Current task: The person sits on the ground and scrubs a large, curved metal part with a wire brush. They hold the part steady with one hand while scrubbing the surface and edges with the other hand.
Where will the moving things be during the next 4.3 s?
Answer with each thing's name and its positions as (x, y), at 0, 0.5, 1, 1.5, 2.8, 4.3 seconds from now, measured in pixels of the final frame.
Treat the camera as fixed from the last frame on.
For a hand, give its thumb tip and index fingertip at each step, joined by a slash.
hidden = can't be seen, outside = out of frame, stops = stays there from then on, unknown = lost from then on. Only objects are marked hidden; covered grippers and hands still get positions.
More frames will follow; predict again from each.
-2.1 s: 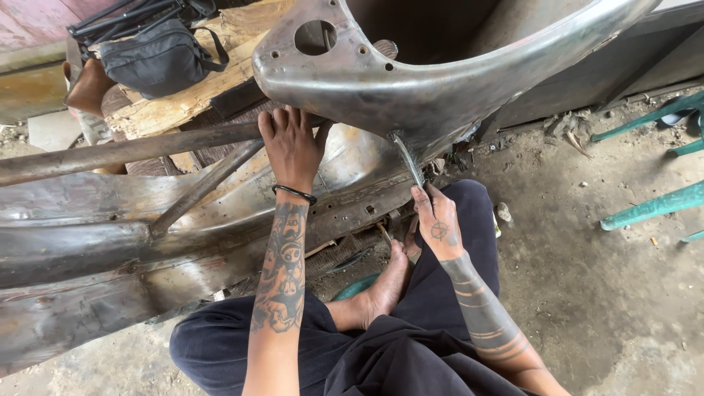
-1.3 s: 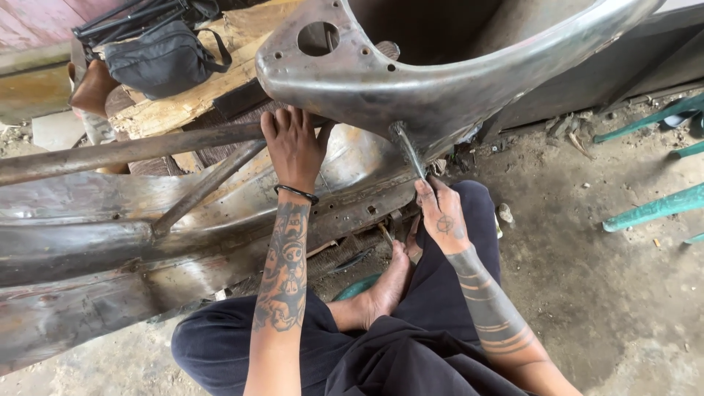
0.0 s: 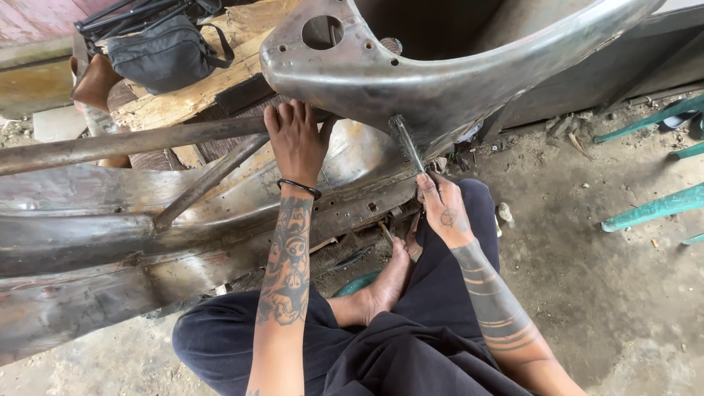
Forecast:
wire brush with red handle: (416, 160) (419, 165) (428, 176) (434, 177) (429, 162) (431, 163)
right hand: (422, 175)/(420, 202) (425, 177)/(425, 203) (436, 185)/(430, 209) (437, 190)/(426, 208) (431, 178)/(441, 190) (430, 172)/(441, 184)

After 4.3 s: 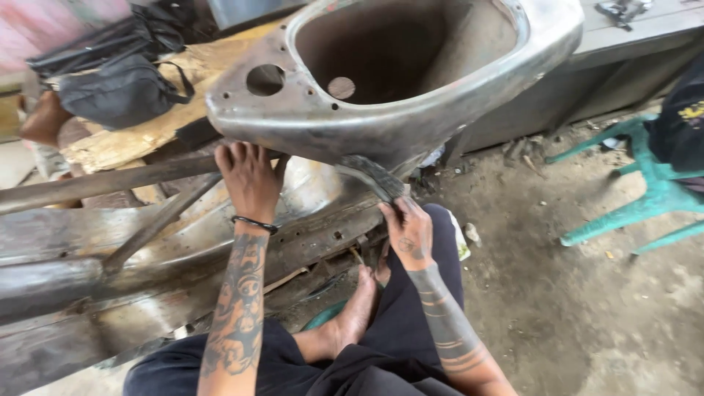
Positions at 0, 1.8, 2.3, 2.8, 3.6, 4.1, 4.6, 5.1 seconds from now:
wire brush with red handle: (382, 190) (583, 204) (491, 251) (444, 225) (363, 209) (352, 188) (346, 193) (346, 190)
right hand: (381, 199)/(393, 210) (603, 204)/(563, 211) (499, 267)/(466, 275) (442, 248)/(404, 266) (366, 223)/(349, 238) (354, 199)/(334, 220) (345, 205)/(332, 223) (346, 203)/(337, 224)

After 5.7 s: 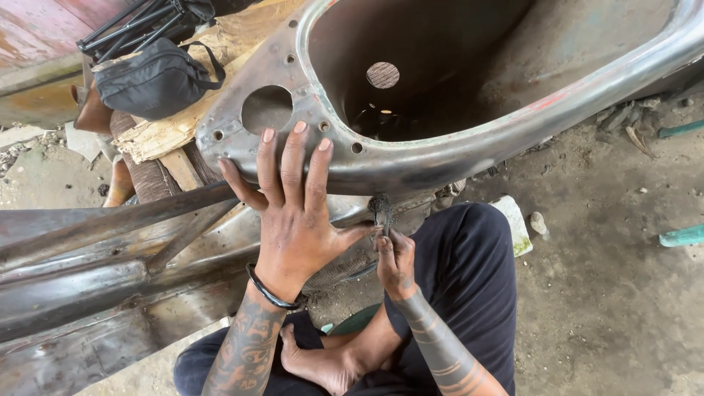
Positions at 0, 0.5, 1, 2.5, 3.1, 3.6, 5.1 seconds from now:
wire brush with red handle: (384, 222) (390, 225) (393, 230) (418, 238) (387, 208) (407, 205) (399, 194)
left hand: (390, 228)/(326, 142) (388, 222)/(328, 144) (392, 228)/(327, 146) (162, 199)/(132, 212) (137, 214)/(121, 218) (144, 213)/(122, 216) (153, 211)/(130, 214)
right hand: (385, 239)/(378, 250) (390, 242)/(391, 262) (394, 246)/(402, 267) (421, 256)/(400, 277) (396, 227)/(386, 243) (400, 220)/(409, 222) (393, 218)/(380, 238)

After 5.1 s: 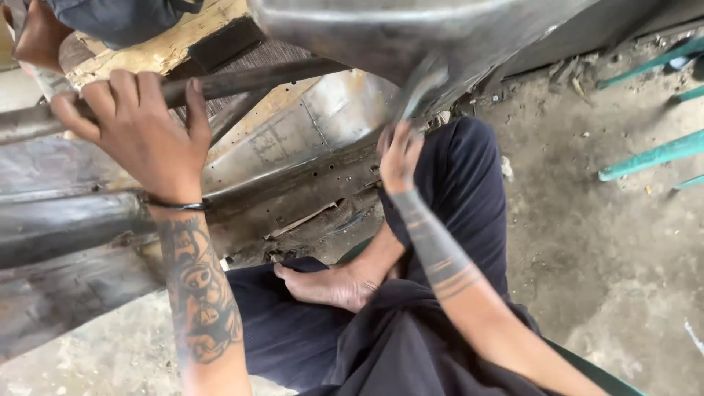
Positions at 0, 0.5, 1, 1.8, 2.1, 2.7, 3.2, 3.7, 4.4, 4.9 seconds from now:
wire brush with red handle: (411, 101) (355, 179) (469, 140) (533, 114) (537, 109) (528, 107) (443, 126) (435, 121) (444, 121) (448, 120)
left hand: (192, 82)/(158, 96) (191, 79)/(155, 94) (387, 135)/(367, 104) (422, 122)/(422, 72) (420, 125)/(414, 77) (395, 132)/(372, 107) (429, 110)/(363, 64) (414, 94)/(369, 61) (423, 98)/(373, 62) (423, 104)/(364, 67)
right hand: (407, 125)/(393, 150) (365, 184)/(362, 202) (482, 148)/(453, 167) (547, 125)/(502, 149) (552, 125)/(512, 144) (535, 121)/(497, 142) (448, 147)/(450, 153) (439, 142)/(445, 161) (453, 141)/(458, 161) (456, 141)/(461, 160)

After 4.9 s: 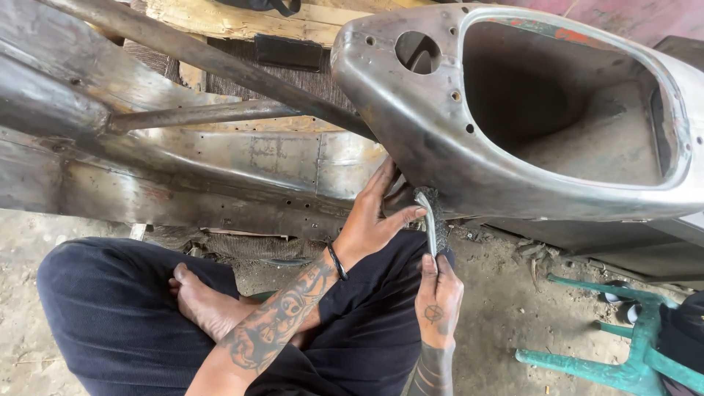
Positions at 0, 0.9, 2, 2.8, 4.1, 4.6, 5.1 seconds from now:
right hand: (429, 255)/(423, 273) (425, 254)/(421, 274) (422, 248)/(418, 266) (418, 247)/(412, 264) (427, 249)/(419, 263) (426, 247)/(414, 260) (420, 250)/(411, 259)

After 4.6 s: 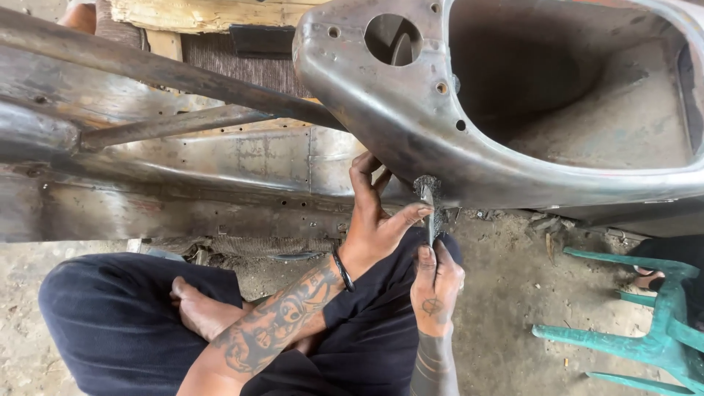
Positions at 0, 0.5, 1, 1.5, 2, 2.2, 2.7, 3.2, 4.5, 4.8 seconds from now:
wire brush with red handle: (431, 223) (426, 227) (435, 227) (427, 223) (420, 232) (497, 250) (570, 295) (463, 247) (398, 224) (398, 228)
left hand: (423, 211)/(381, 151) (418, 213)/(380, 154) (429, 212)/(383, 155) (425, 207)/(384, 157) (422, 215)/(382, 151) (420, 235)/(391, 171) (425, 237)/(430, 177) (286, 101)/(276, 85) (421, 225)/(424, 124) (419, 227)/(424, 133)
right hand: (428, 247)/(418, 260) (422, 250)/(414, 258) (427, 250)/(420, 259) (424, 248)/(416, 258) (424, 253)/(414, 260) (491, 274)/(460, 286) (567, 318)/(512, 311) (458, 265)/(416, 268) (377, 253)/(400, 236) (381, 252)/(403, 238)

